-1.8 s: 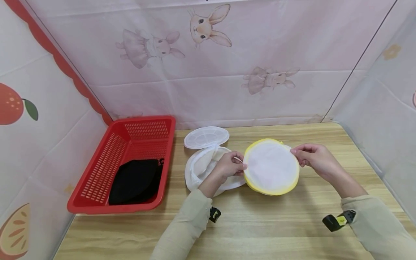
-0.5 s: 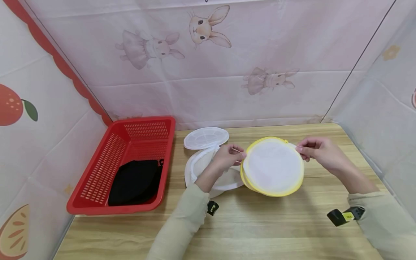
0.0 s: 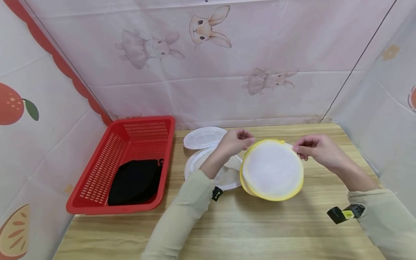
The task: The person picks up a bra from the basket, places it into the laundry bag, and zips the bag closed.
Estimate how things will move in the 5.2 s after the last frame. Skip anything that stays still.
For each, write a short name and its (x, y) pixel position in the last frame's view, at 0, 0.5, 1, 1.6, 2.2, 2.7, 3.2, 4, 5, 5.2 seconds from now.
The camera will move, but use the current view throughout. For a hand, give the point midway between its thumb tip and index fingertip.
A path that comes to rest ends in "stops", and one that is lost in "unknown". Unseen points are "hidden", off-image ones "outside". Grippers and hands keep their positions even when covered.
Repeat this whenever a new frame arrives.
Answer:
yellow-rimmed mesh laundry bag: (272, 170) (267, 176) (268, 183) (271, 179) (271, 176) (270, 175) (271, 175) (275, 179) stops
left hand: (251, 139) (267, 139) (270, 149) (262, 145) (244, 146) (244, 144) (247, 143) (256, 145) (257, 148) (256, 148)
right hand: (290, 149) (282, 155) (279, 158) (283, 154) (290, 154) (289, 155) (281, 151) (273, 152) stops

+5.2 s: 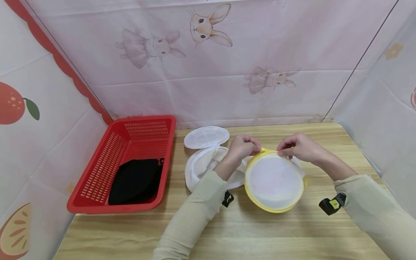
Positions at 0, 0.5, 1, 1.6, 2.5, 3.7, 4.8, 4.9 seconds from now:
left hand: (257, 148) (252, 147) (243, 150) (242, 148) (247, 147) (256, 147) (253, 148) (251, 148)
right hand: (275, 153) (280, 150) (288, 150) (287, 154) (275, 151) (270, 153) (278, 150) (281, 150)

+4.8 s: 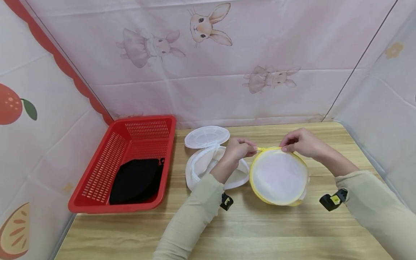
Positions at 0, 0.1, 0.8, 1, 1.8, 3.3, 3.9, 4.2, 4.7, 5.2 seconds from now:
left hand: (253, 148) (251, 148) (247, 148) (247, 148) (250, 146) (254, 148) (249, 148) (244, 149) stops
right hand: (278, 149) (282, 149) (293, 148) (292, 149) (280, 147) (274, 149) (279, 146) (285, 143) (290, 144) (289, 147)

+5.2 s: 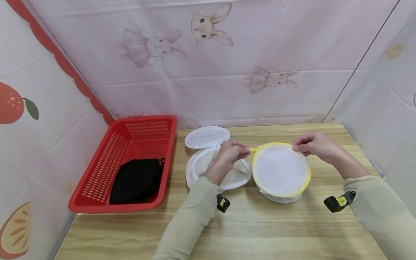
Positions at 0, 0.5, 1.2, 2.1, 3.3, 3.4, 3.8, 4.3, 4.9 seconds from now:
left hand: (246, 148) (248, 147) (256, 144) (257, 147) (246, 151) (247, 151) (247, 150) (249, 146) (257, 144)
right hand: (289, 148) (281, 146) (267, 148) (270, 147) (287, 143) (288, 143) (288, 144) (281, 144) (272, 147)

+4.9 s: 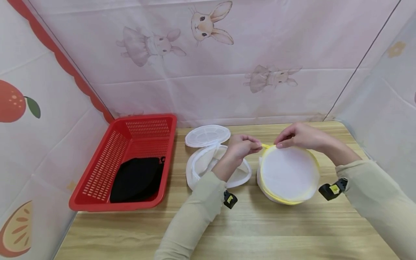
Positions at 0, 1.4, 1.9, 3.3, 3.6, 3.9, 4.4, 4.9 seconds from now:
yellow-rimmed mesh laundry bag: (288, 174) (290, 175) (289, 175) (289, 167) (291, 163) (292, 159) (292, 160) (291, 163)
left hand: (257, 144) (261, 148) (259, 149) (255, 153) (257, 157) (260, 159) (262, 159) (263, 161)
right hand: (272, 146) (276, 147) (276, 146) (294, 138) unknown

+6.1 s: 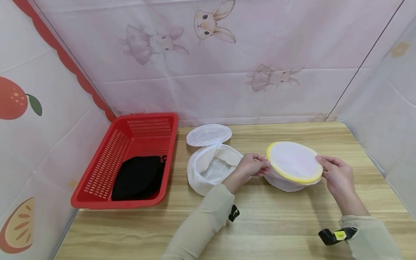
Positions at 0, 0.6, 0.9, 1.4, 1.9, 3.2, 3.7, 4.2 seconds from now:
left hand: (266, 163) (269, 162) (268, 163) (267, 160) (259, 154) (229, 151) (218, 149) (208, 146)
right hand: (315, 156) (315, 159) (314, 159) (317, 155) (322, 150) (278, 154) (254, 156) (244, 161)

